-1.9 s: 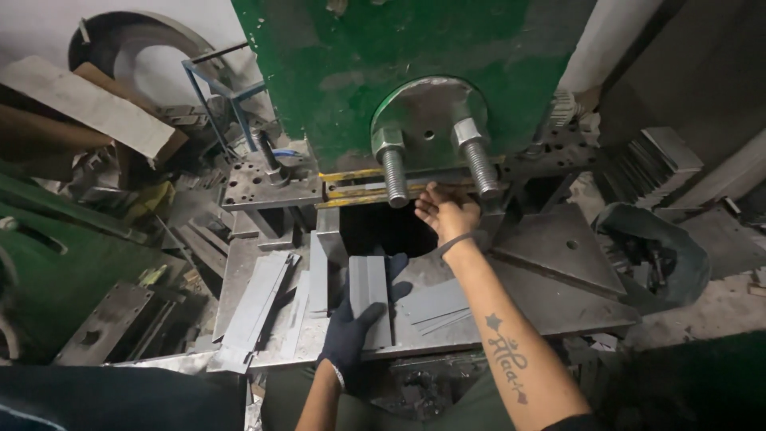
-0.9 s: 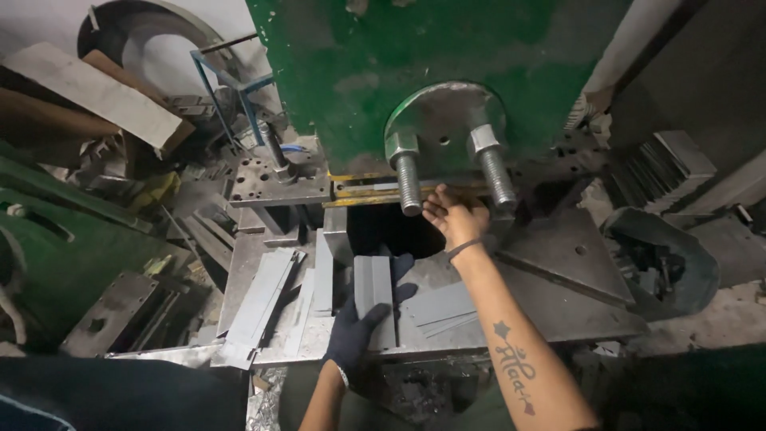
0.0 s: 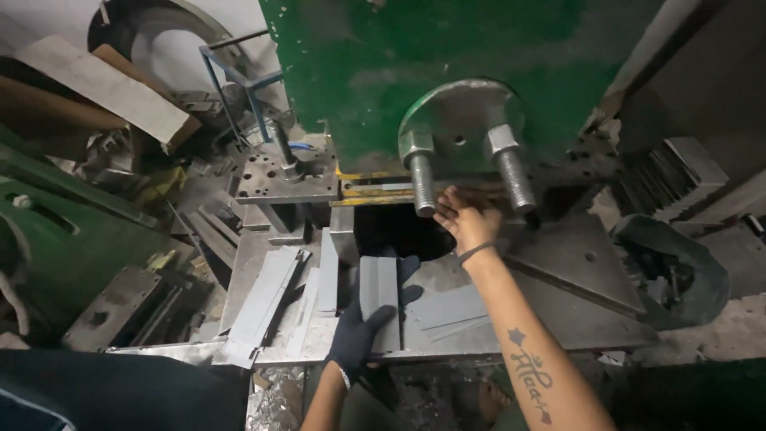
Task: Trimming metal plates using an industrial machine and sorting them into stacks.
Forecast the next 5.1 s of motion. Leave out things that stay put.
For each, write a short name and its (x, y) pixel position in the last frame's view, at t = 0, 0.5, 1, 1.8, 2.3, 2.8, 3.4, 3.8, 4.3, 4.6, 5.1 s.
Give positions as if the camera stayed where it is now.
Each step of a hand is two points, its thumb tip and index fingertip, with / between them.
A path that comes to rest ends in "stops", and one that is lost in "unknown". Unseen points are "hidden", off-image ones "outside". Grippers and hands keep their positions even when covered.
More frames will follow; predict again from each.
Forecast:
thin gray metal strip: (436, 186) (435, 181) (439, 233) (445, 302) (438, 311) (438, 311) (438, 311) (438, 311) (438, 311) (438, 311) hidden
thin gray metal strip: hidden hidden hidden (360, 307) (389, 298) (420, 188) (430, 184) (433, 186) (438, 226) (442, 255) (450, 315)
left hand: (387, 312)/(381, 301) (389, 312)/(377, 293) (385, 310)/(380, 295) (399, 308)/(378, 293) (393, 303)/(382, 297) (400, 293)/(386, 290) (396, 291)/(384, 288) (393, 291)/(386, 290) (389, 288)/(381, 290) (397, 291)/(382, 288) (392, 300)/(381, 293)
right hand: (452, 194)/(454, 192) (451, 191)/(454, 190) (451, 192)/(454, 191) (473, 306)/(475, 306) (408, 286)/(409, 285) (444, 200)/(453, 193) (439, 194)/(454, 190) (436, 192)/(451, 190) (444, 191)/(457, 189) (436, 180)/(450, 180) (462, 306)/(463, 310)

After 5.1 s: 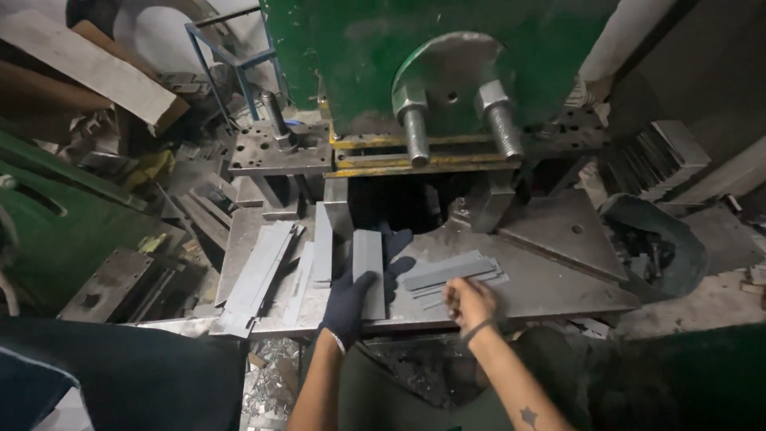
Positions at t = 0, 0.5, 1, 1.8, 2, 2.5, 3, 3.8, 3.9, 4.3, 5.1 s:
stack of gray metal strips: (369, 272) (361, 269) (361, 266) (358, 265) (358, 265) (360, 265) (358, 262) (356, 262) (357, 264) (357, 266) (358, 270)
thin gray metal strip: hidden (377, 275) (385, 278) (415, 161) (415, 156) (418, 155) (430, 186) (460, 268) (448, 267) stops
thin gray metal strip: hidden hidden hidden (391, 277) (389, 276) (391, 276) (389, 274) (388, 273) (389, 275) (393, 269) (423, 159)
right hand: (452, 280)/(453, 284) (392, 278)/(397, 276) (401, 282)/(404, 279) (422, 175)/(423, 173) (420, 174)/(426, 170) (432, 169)/(434, 168) (432, 161)/(439, 163) (459, 283)/(460, 286) (455, 282)/(457, 286) (402, 263)/(406, 259) (429, 165)/(437, 166)

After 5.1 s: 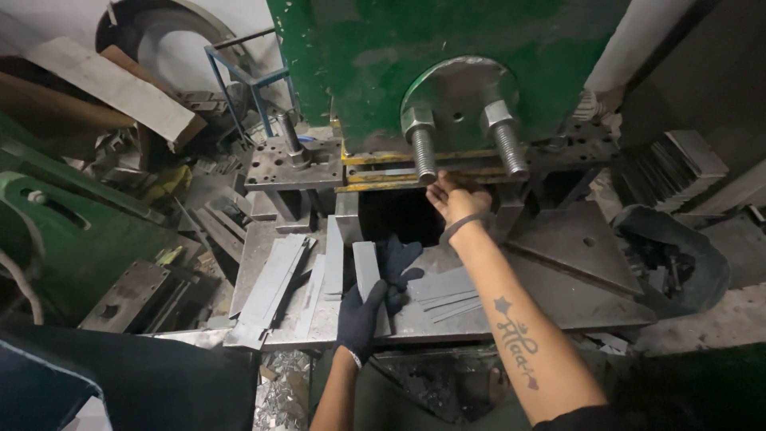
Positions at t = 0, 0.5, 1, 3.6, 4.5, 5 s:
stack of gray metal strips: (370, 281) (374, 285) (374, 285) (398, 288) (389, 279) (386, 285)
thin gray metal strip: (436, 171) (437, 171) hidden (455, 285) stops
thin gray metal strip: hidden hidden hidden hidden (437, 269) (438, 171)
left hand: (393, 286)/(384, 282) (381, 299)/(377, 284) (372, 287)/(381, 288) (406, 298)/(400, 289) (405, 290)/(392, 280) (394, 294)/(405, 284)
right hand: (441, 178)/(449, 179) (443, 176)/(453, 177) (446, 181)/(445, 180) (550, 338)/(550, 324) (443, 268)/(445, 266) (448, 173)/(449, 179)

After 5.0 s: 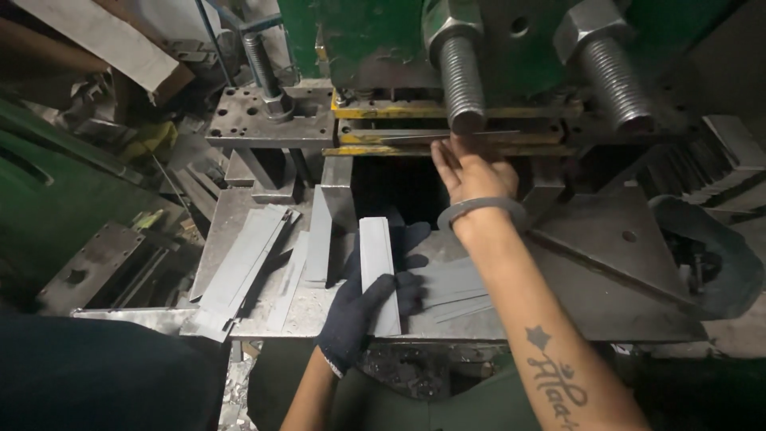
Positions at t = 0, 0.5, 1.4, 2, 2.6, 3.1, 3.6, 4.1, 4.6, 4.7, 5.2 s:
stack of gray metal strips: (378, 272) (377, 266) (385, 263) (385, 265) (385, 262) (392, 256) (393, 254) (399, 224) (393, 232) (388, 234) (394, 234)
thin gray metal strip: (450, 136) (448, 134) (455, 134) (454, 134) (454, 131) (472, 205) (489, 275) (471, 275) (454, 276) stops
thin gray metal strip: hidden hidden hidden hidden hidden hidden hidden (424, 241) (464, 211) (475, 184) (451, 132)
left hand: (387, 284)/(402, 272) (386, 281)/(394, 267) (395, 271)/(383, 234) (407, 264)/(383, 233) (403, 247)/(376, 231) (394, 258)/(376, 235) (397, 263)/(400, 241) (430, 247)/(400, 227) (412, 227)/(383, 218) (410, 225)/(387, 220) (411, 229)/(394, 223)
right hand: (462, 140)/(462, 148) (459, 147)/(462, 146) (462, 139)/(471, 148) (464, 137)/(474, 148) (465, 134)/(474, 145) (474, 135)/(476, 135) (499, 279)/(501, 281) (444, 246)/(446, 246) (475, 211)/(478, 207) (489, 190)/(499, 188) (455, 141)/(462, 143)

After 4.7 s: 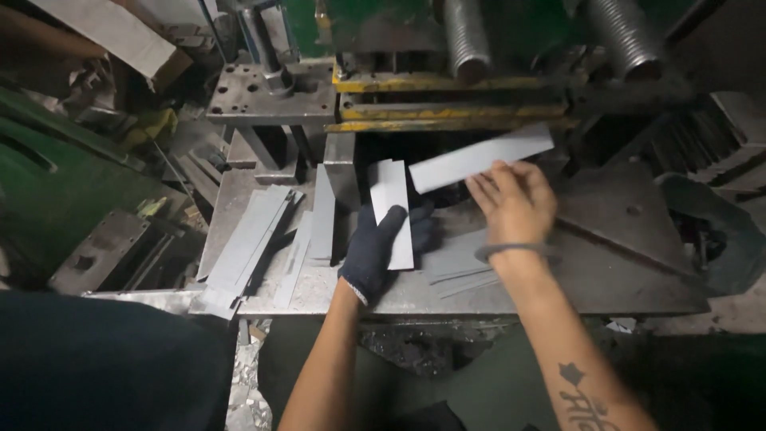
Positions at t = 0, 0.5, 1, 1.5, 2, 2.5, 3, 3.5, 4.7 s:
stack of gray metal strips: (391, 212) (398, 212) (398, 214) (399, 214) (398, 211) (396, 206) (411, 205) (396, 206) (396, 209)
thin gray metal strip: (481, 158) (457, 104) (463, 105) (461, 102) (478, 152) (495, 204) (481, 223) (467, 241) (467, 241)
thin gray metal strip: hidden hidden hidden hidden hidden hidden (441, 229) (463, 104) (463, 95)
left hand: (414, 202)/(390, 198) (415, 207)/(397, 201) (411, 209)/(392, 203) (405, 203)/(389, 199) (400, 206)/(387, 191) (403, 198)/(386, 197) (430, 223)/(417, 212) (407, 200)/(407, 200) (392, 188)/(406, 196)
right hand: (495, 165)/(506, 163) (460, 115)/(466, 117) (467, 114)/(475, 126) (465, 108)/(475, 120) (467, 112)/(486, 114) (498, 216)/(500, 217) (436, 224)/(445, 228) (469, 114)/(475, 118) (469, 99)/(476, 112)

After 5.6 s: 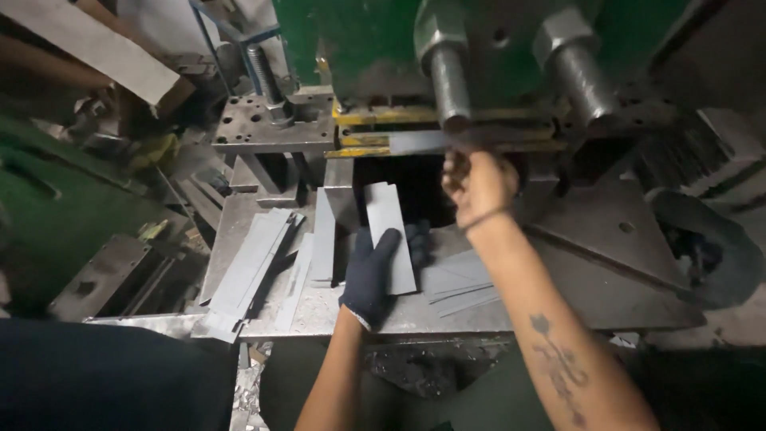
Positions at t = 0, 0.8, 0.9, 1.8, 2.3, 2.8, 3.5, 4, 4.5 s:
thin gray metal strip: (452, 141) hidden hidden (452, 273) (452, 273) (452, 273) hidden hidden hidden
thin gray metal strip: hidden (412, 246) (413, 250) (441, 132) (440, 139) (441, 133) (485, 235) hidden hidden
thin gray metal strip: hidden hidden hidden hidden hidden hidden (401, 242) (409, 250) (425, 248)
left hand: (404, 226)/(388, 220) (411, 238)/(388, 222) (412, 238)/(388, 223) (394, 228)/(390, 226) (388, 235)/(385, 216) (394, 229)/(378, 215) (399, 234)/(381, 225) (416, 246)/(387, 227) (408, 232)/(380, 224)
right hand: (466, 153)/(467, 150) (427, 251)/(433, 248) (418, 250)/(425, 245) (450, 138)/(458, 142) (448, 141)/(458, 149) (455, 141)/(463, 141) (490, 242)/(493, 247) (431, 261)/(437, 257) (432, 249)/(436, 243)

